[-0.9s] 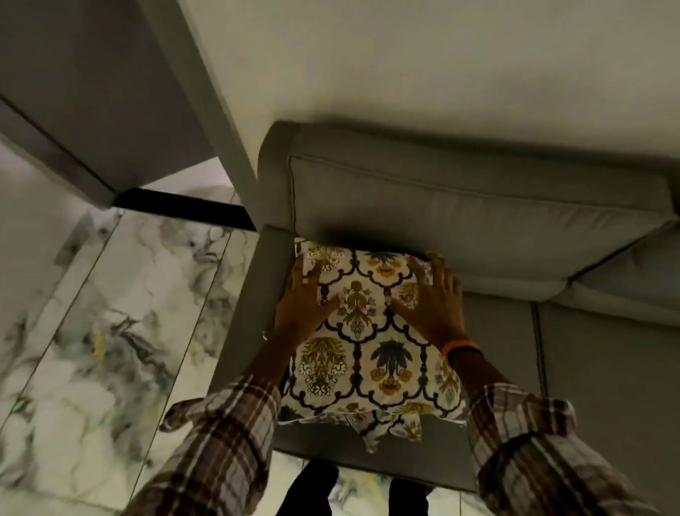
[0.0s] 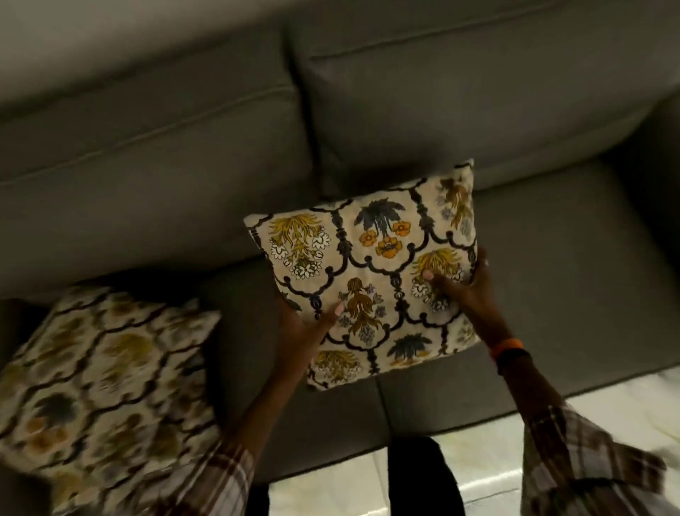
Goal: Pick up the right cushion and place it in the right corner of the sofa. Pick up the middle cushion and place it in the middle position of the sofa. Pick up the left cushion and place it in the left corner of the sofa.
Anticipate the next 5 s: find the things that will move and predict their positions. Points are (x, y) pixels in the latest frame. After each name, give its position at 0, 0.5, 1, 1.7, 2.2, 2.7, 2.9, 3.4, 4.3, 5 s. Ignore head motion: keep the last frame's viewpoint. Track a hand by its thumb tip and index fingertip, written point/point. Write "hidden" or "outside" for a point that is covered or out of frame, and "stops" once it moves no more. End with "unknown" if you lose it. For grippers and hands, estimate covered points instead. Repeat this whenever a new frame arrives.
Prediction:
floral patterned cushion: (370, 279) (539, 177) (573, 159) (574, 197) stops
floral patterned cushion: (101, 383) (101, 383) (101, 383) (101, 383) (101, 383) (137, 386) (165, 375) (345, 222) (376, 232) (376, 232)
floral patterned cushion: (191, 420) (191, 420) (191, 420) (191, 420) (191, 420) (191, 420) (191, 420) (191, 420) (191, 420) (127, 383)
left hand: (343, 306)/(312, 268) (544, 222)/(515, 183) (579, 186)/(540, 162) (384, 283)/(366, 247) (90, 356)/(68, 336) (2, 396)/outside (19, 384)/(25, 395) (281, 264)/(245, 236) (261, 306)/(220, 279) (69, 402)/(55, 388)
right hand: (422, 275)/(458, 238) (641, 184)/outside (679, 148)/outside (405, 281)/(431, 251) (137, 336)/(162, 295) (92, 334)/(125, 319) (156, 345)/(171, 315) (360, 248)/(370, 212) (314, 310)/(358, 288) (135, 391)/(152, 359)

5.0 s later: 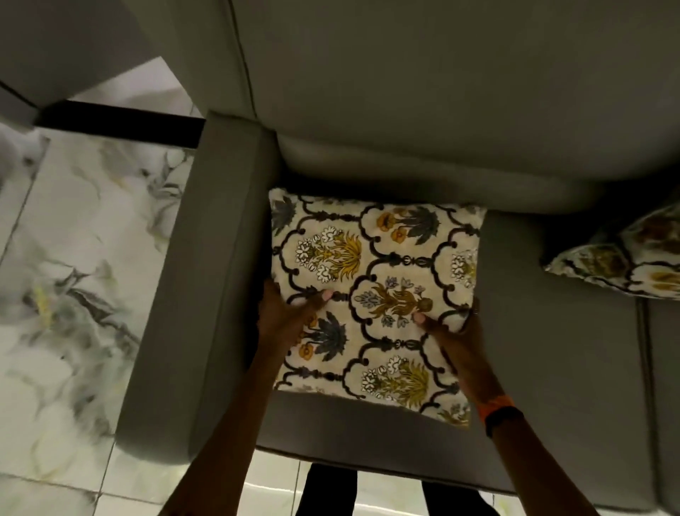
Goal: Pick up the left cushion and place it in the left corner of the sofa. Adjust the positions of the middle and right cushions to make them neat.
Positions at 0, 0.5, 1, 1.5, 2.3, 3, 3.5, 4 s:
floral patterned cushion: (632, 261) (632, 261) (632, 261) (632, 261) (668, 225) outside stops
floral patterned cushion: (374, 300) (383, 185) (387, 170) (348, 202) (348, 202) (348, 202) hidden hidden
left hand: (334, 295)/(284, 266) (343, 225)/(275, 172) (395, 212)/(384, 163) (405, 333)/(401, 286) outside/(653, 215) (675, 369)/(672, 329) outside outside
right hand: (417, 318)/(438, 287) (427, 247)/(450, 215) (398, 199)/(427, 168) (447, 332)/(460, 293) outside outside outside outside

